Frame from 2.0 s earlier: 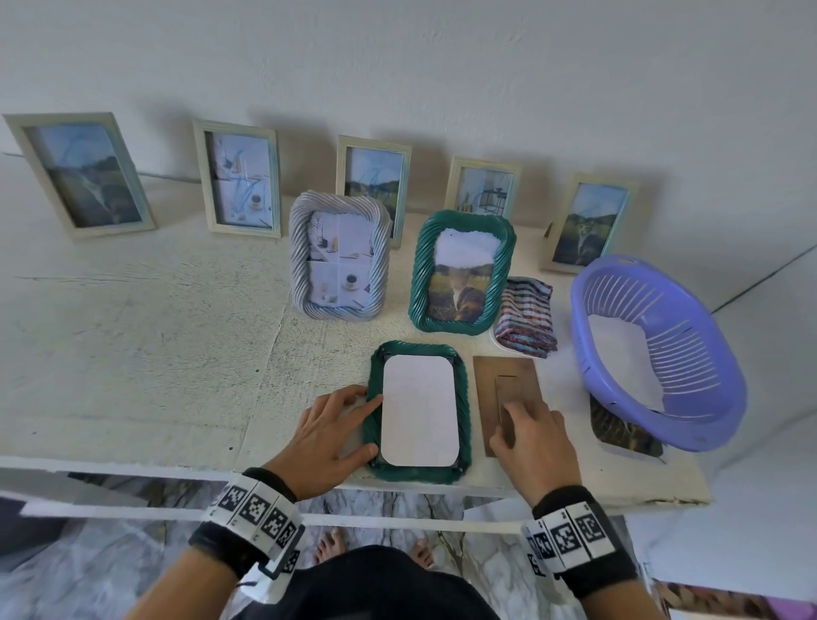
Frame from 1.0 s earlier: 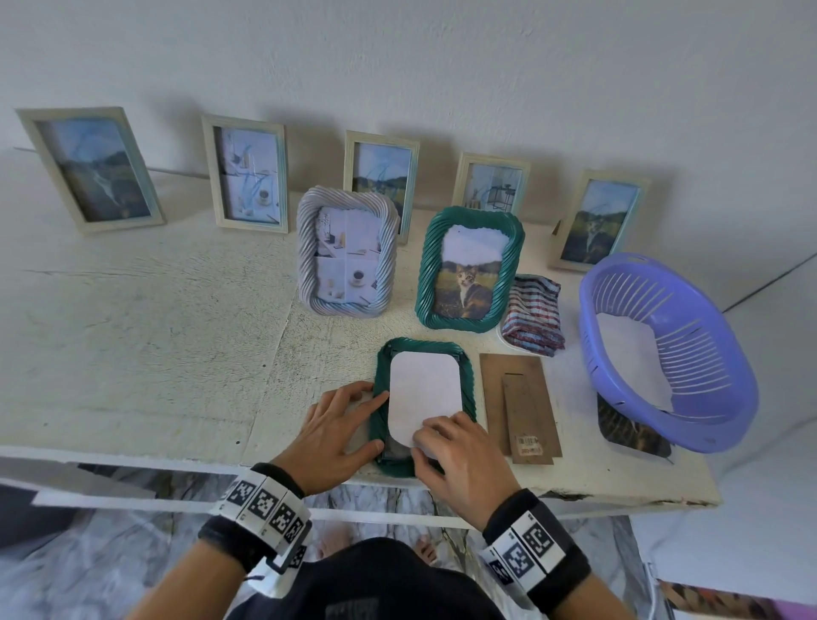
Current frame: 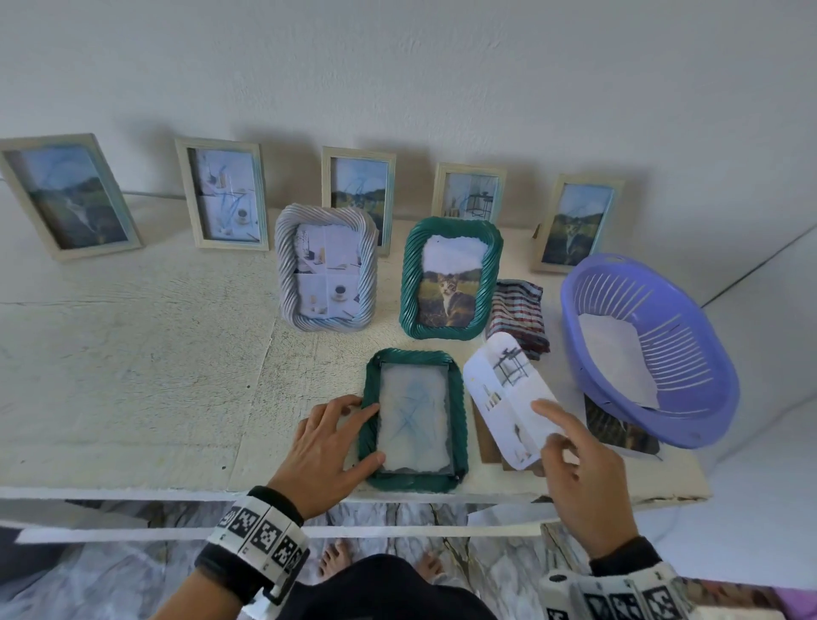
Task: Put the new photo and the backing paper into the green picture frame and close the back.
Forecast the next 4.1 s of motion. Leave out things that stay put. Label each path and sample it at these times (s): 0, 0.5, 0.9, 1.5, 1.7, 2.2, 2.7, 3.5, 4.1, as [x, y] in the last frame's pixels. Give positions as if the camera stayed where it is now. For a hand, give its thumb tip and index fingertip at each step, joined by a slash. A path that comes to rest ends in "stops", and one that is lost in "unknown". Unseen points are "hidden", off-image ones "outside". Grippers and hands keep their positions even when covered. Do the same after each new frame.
photo of furniture on white: [512, 399] [606, 458] [619, 471] [625, 431] [615, 435] hidden hidden hidden hidden
cat photo with white back: [617, 360] [617, 360] [617, 360] [617, 360] [617, 360] [617, 360] [602, 364] [611, 289] [417, 396]
left hand: [382, 454]/[375, 404] [478, 393]/[479, 363] [588, 385]/[592, 357] [594, 369]/[593, 351] [585, 380]/[586, 360] [590, 387]/[587, 357] [591, 386]/[590, 356] [530, 312]/[532, 286] [377, 395]/[378, 392]
right hand: [549, 432]/[530, 407] [631, 511]/[622, 483] [640, 537]/[628, 492] [644, 452]/[634, 438] [672, 469]/[665, 461] [666, 324]/[668, 313] [594, 358]/[598, 323] [660, 236]/[634, 231] [454, 394]/[453, 392]

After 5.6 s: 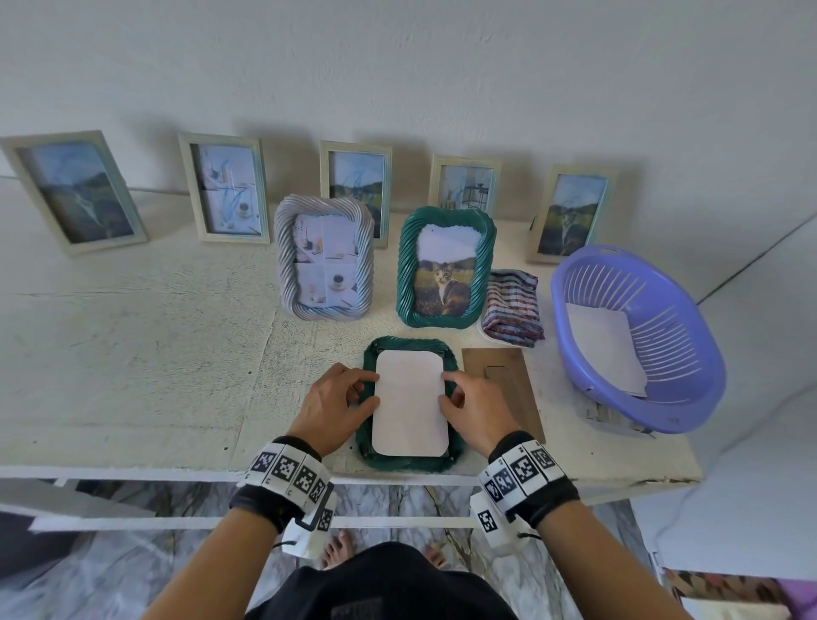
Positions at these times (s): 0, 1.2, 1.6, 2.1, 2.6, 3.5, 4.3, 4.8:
brown cardboard frame backing: [504, 394] [486, 398] [409, 402] stops
left hand: [375, 397]/[376, 376] [365, 403]/[371, 382] [366, 402]/[372, 383] [369, 403]/[373, 384] [369, 404]/[373, 384] [404, 434]/[416, 420] stops
right hand: [441, 393]/[438, 371] [470, 394]/[500, 391] [395, 394]/[432, 383] [390, 397]/[430, 371] [389, 398]/[430, 370] [455, 474]/[449, 471] [445, 443]/[454, 445] [446, 445]/[456, 449]

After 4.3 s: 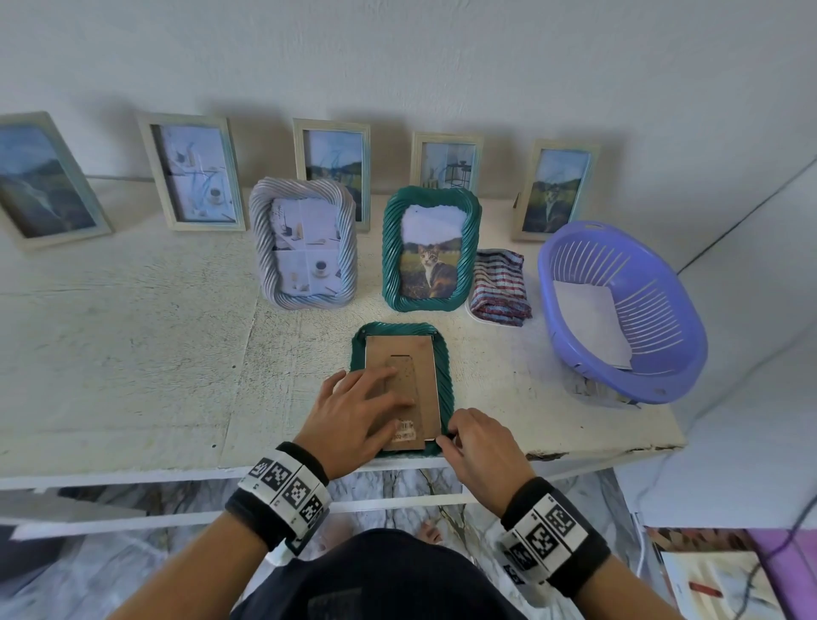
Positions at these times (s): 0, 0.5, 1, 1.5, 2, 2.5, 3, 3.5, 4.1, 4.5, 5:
left hand: [397, 422]/[408, 404] [398, 422]/[408, 405] [399, 423]/[407, 407] [399, 423]/[407, 407] [399, 424]/[407, 407] [397, 424]/[408, 406] [349, 423]/[352, 423] [348, 450]/[362, 431] [345, 450]/[366, 437] [386, 395]/[393, 377] [407, 385]/[414, 358]
right hand: [438, 427]/[448, 427] [440, 428]/[450, 432] [442, 432]/[451, 436] [446, 431]/[446, 427] [443, 437]/[444, 438] [437, 436]/[439, 431] [409, 458]/[409, 428] [407, 458]/[408, 427] [407, 460]/[409, 428] [410, 407]/[414, 381] [434, 359]/[439, 338]

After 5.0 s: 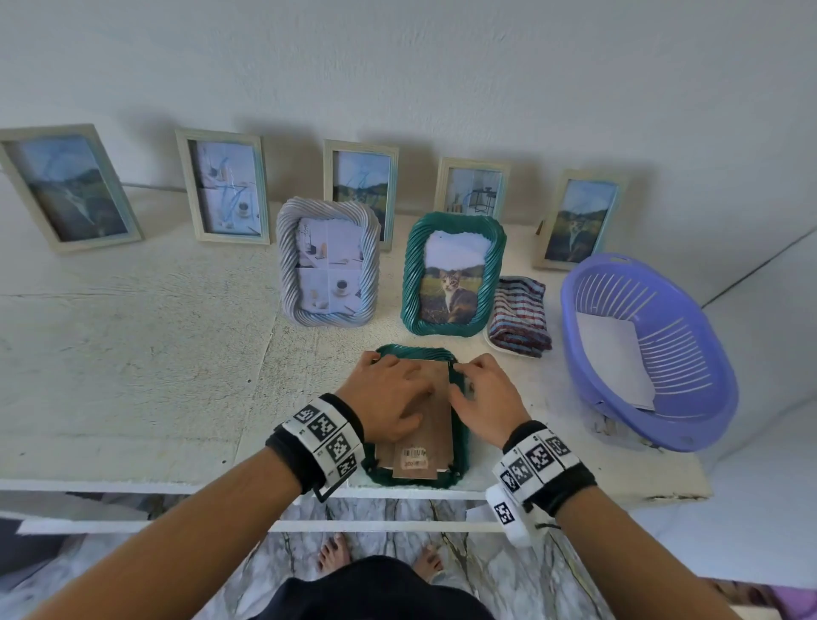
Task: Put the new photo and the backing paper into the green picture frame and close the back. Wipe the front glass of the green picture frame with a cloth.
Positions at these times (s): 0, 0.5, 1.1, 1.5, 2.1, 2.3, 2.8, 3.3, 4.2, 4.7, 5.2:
green rope-edged picture frame: [415, 415] [415, 415] [415, 415] [415, 415] [415, 415] [415, 415] [403, 407] [456, 404] [407, 407] stops
cat photo with white back: hidden hidden hidden hidden hidden hidden hidden [454, 400] [405, 407] stops
striped cloth: [520, 314] [520, 314] [520, 314] [520, 314] [520, 314] [520, 314] [520, 314] [520, 314] [519, 300] [524, 299] [436, 366]
left hand: [421, 411]/[430, 384] [421, 418]/[430, 388] [388, 386]/[385, 359] [390, 384]/[377, 356] [389, 382]/[381, 358] [387, 389]/[376, 366] [373, 370]/[365, 344] [404, 413]/[403, 373] [371, 416]/[371, 375] [369, 415]/[371, 377] [373, 416]/[377, 359]
right hand: [450, 387]/[455, 364] [463, 386]/[447, 365] [425, 414]/[433, 380] [425, 414]/[433, 379] [426, 413]/[432, 377] [425, 413]/[432, 378] [404, 401]/[404, 379] [496, 387]/[484, 388] [492, 328]/[511, 305] [522, 319]/[534, 302] [439, 402]/[439, 372]

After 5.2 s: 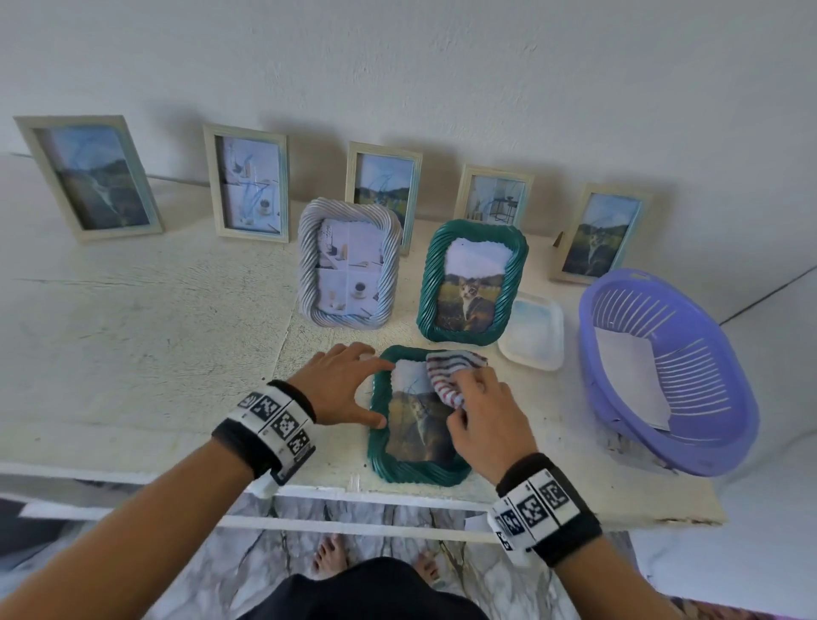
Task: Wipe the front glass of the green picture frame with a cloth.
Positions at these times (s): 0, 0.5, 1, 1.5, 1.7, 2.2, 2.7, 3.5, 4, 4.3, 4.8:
striped cloth: [452, 375] [417, 384] [415, 379] [426, 369] [431, 391] [444, 376] [436, 412] [443, 434] [430, 396] [423, 414] [430, 393]
right hand: [453, 411]/[453, 381] [424, 421]/[407, 395] [436, 411]/[409, 387] [441, 403]/[419, 375] [453, 423]/[424, 394] [457, 404]/[431, 376] [460, 444]/[433, 414] [472, 485]/[450, 461] [446, 425]/[425, 399] [442, 442]/[417, 419] [445, 425]/[425, 398]

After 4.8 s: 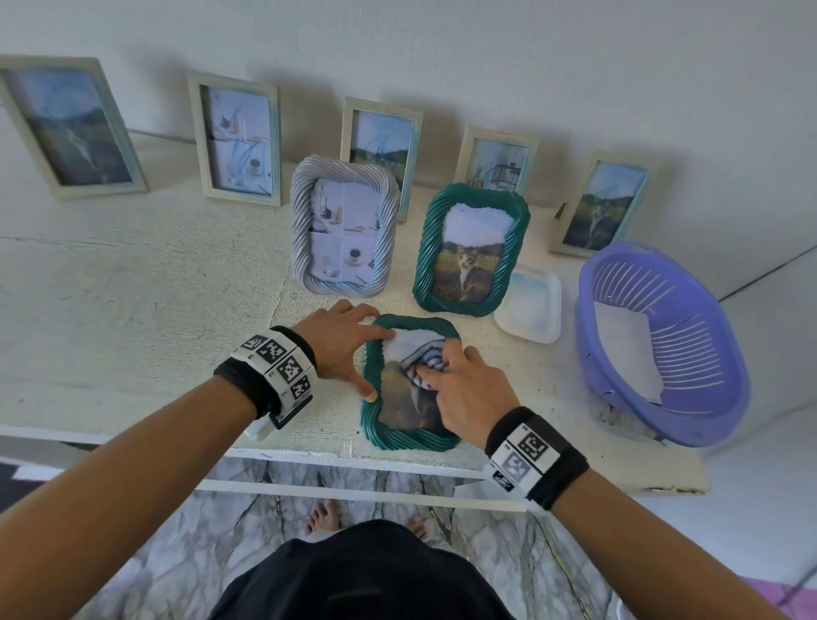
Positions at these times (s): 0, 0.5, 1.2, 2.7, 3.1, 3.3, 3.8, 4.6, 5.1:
striped cloth: [425, 362] [403, 379] [400, 413] [395, 333] [396, 405] [413, 422] [528, 322] [533, 282] [532, 297]
left hand: [375, 400]/[392, 331] [372, 404]/[391, 331] [371, 404]/[392, 331] [371, 402]/[384, 313] [371, 402]/[384, 311] [371, 402]/[385, 312] [374, 402]/[385, 313] [377, 403]/[385, 312] [397, 377]/[388, 335]
right hand: [439, 394]/[420, 368] [414, 412]/[394, 386] [423, 434]/[391, 417] [397, 359]/[390, 343] [404, 426]/[385, 402] [417, 429]/[397, 422] [517, 325]/[510, 317] [498, 312]/[533, 274] [452, 376]/[456, 362]

